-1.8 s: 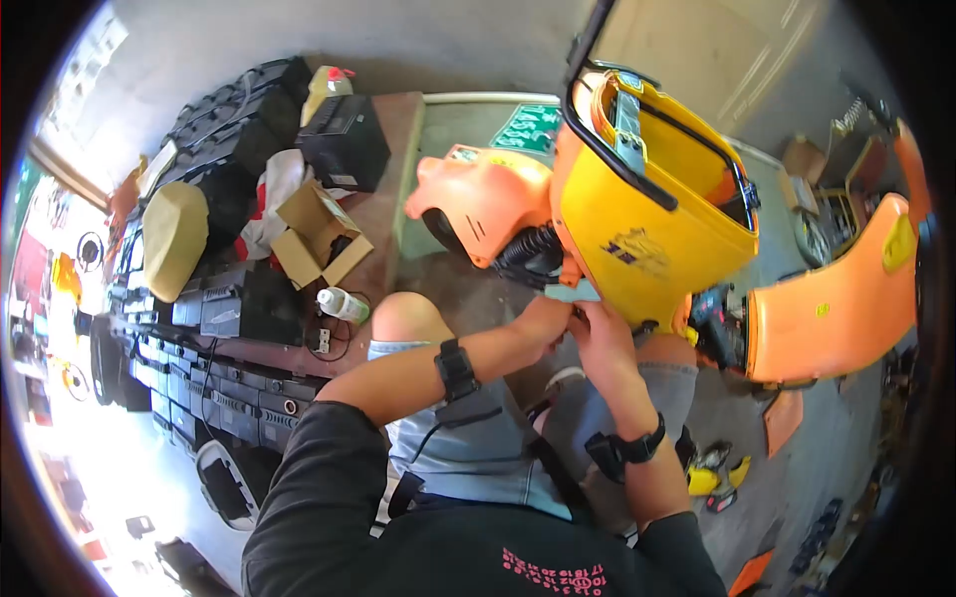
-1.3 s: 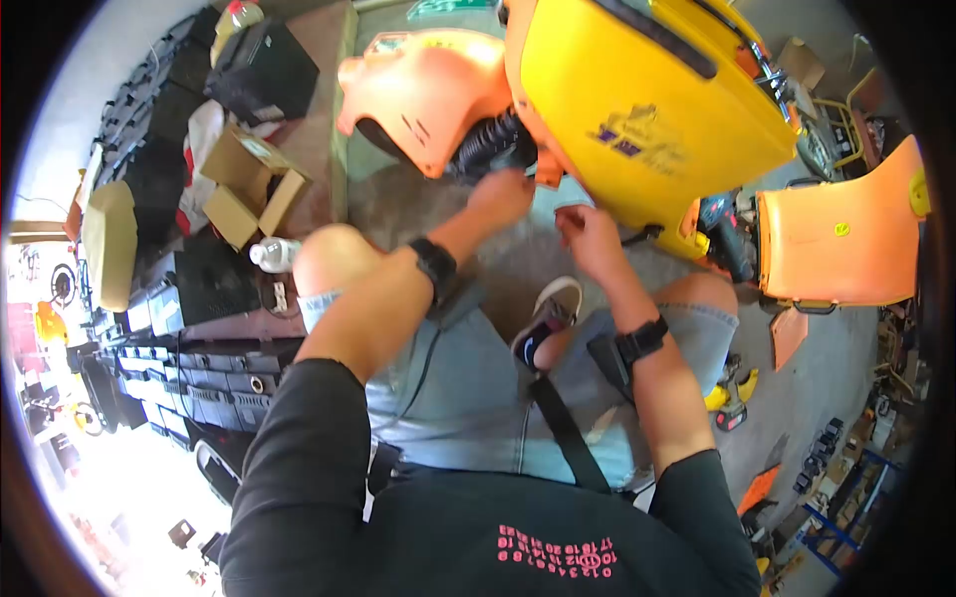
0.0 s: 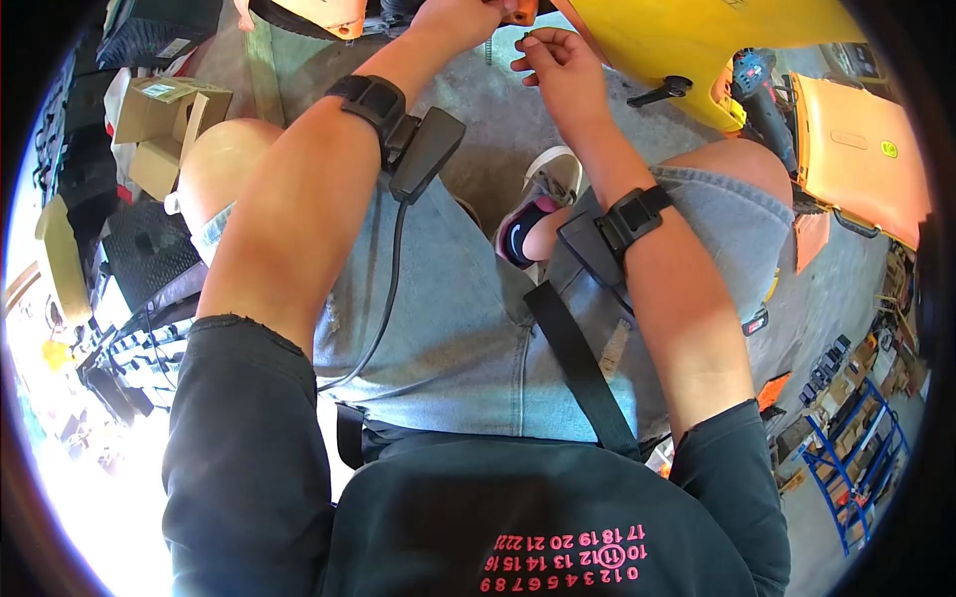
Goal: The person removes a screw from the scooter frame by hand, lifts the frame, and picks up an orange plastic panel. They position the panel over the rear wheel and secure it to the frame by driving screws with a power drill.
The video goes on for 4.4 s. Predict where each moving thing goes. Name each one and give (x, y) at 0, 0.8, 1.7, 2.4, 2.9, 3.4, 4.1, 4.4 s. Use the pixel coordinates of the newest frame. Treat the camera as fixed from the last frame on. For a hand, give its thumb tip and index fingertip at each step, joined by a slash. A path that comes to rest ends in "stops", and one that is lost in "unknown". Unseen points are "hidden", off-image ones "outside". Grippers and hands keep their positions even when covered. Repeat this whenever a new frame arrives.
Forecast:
small dark screw: (521, 42) (517, 22) stops
right hand: (528, 40)/(528, 39) (516, 31)/(522, 27) (517, 27)/(512, 37) (517, 26)/(504, 34) (524, 19)/(509, 30) stops

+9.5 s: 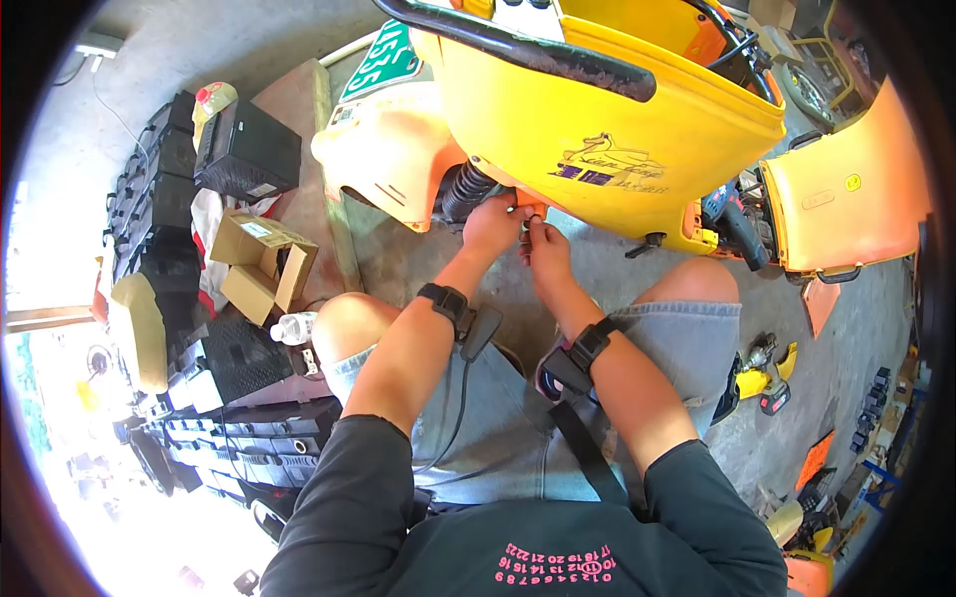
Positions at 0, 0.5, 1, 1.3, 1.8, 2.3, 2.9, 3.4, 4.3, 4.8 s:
left hand: (529, 208)/(518, 211) (528, 209)/(520, 210) (518, 217)/(507, 223) (444, 222)/(461, 202) (382, 242)/(394, 205) (370, 229)/(398, 233) (399, 227)/(407, 231) (409, 228)/(416, 230) stops
right hand: (535, 217)/(523, 227) (534, 217)/(525, 227) (529, 236)/(518, 242) (485, 227)/(480, 234) (394, 234)/(403, 224) (451, 187)/(455, 183) (479, 188)/(481, 181) (496, 195)/(495, 191) (517, 205)/(521, 201) (518, 202)/(520, 198)

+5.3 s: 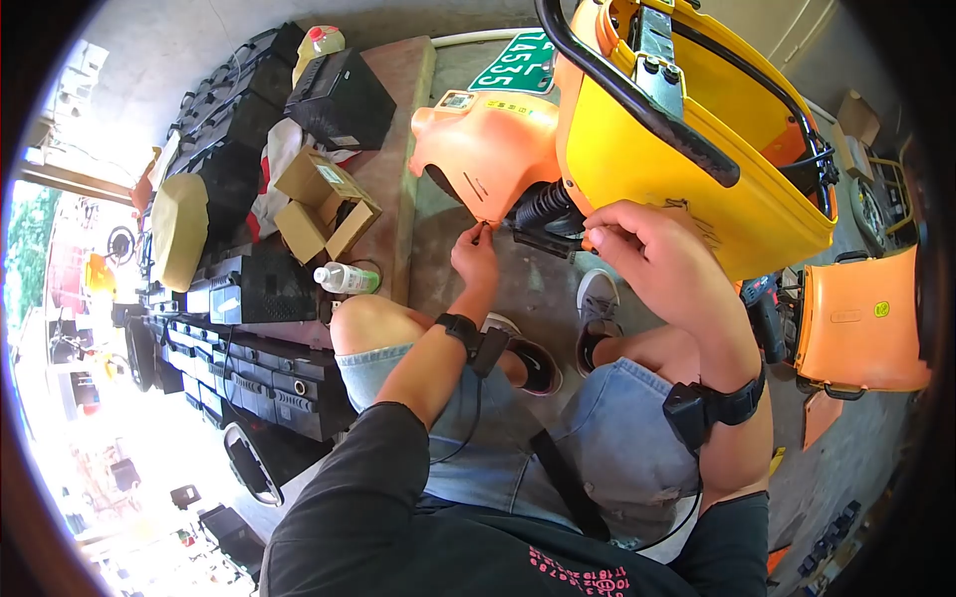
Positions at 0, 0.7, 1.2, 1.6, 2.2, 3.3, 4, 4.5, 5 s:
right hand: (602, 238)/(601, 233) (604, 241)/(606, 235) (607, 241)/(608, 235) (608, 241)/(609, 235) (641, 218)/(637, 208) (784, 179)/(784, 180) (789, 179)/(785, 175) (782, 176)/(774, 159) (722, 258)/(721, 239)

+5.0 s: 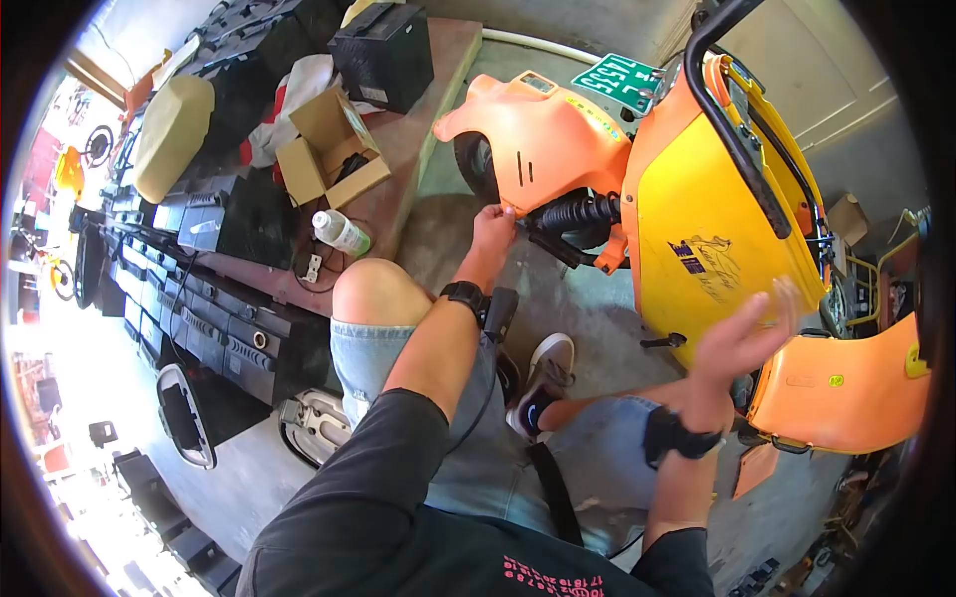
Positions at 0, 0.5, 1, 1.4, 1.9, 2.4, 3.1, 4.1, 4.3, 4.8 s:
right hand: (764, 293)/(766, 278) (597, 278)/(605, 279) (603, 283)/(611, 279) (784, 295)/(806, 283) (776, 285)/(805, 275) (776, 286)/(806, 276) (768, 288)/(799, 276) unknown

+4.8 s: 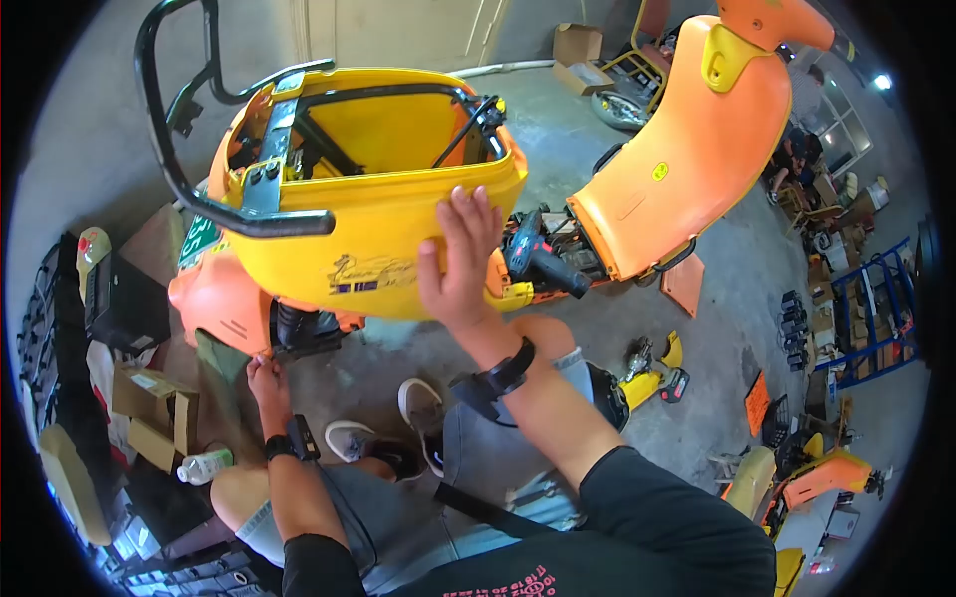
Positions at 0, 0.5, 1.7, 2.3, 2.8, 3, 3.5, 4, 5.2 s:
blue and black power drill: (538, 257) (523, 258) (448, 409) (367, 409) (363, 403) (361, 401) (365, 400) (362, 401) (371, 396)
right hand: (435, 242)/(445, 204) (541, 261)/(545, 233) (457, 441)/(438, 410) (393, 416)/(385, 384) (386, 413)/(380, 377) (389, 408)/(380, 378) (397, 403)/(385, 377) (398, 406)/(380, 364) (408, 404)/(382, 359)

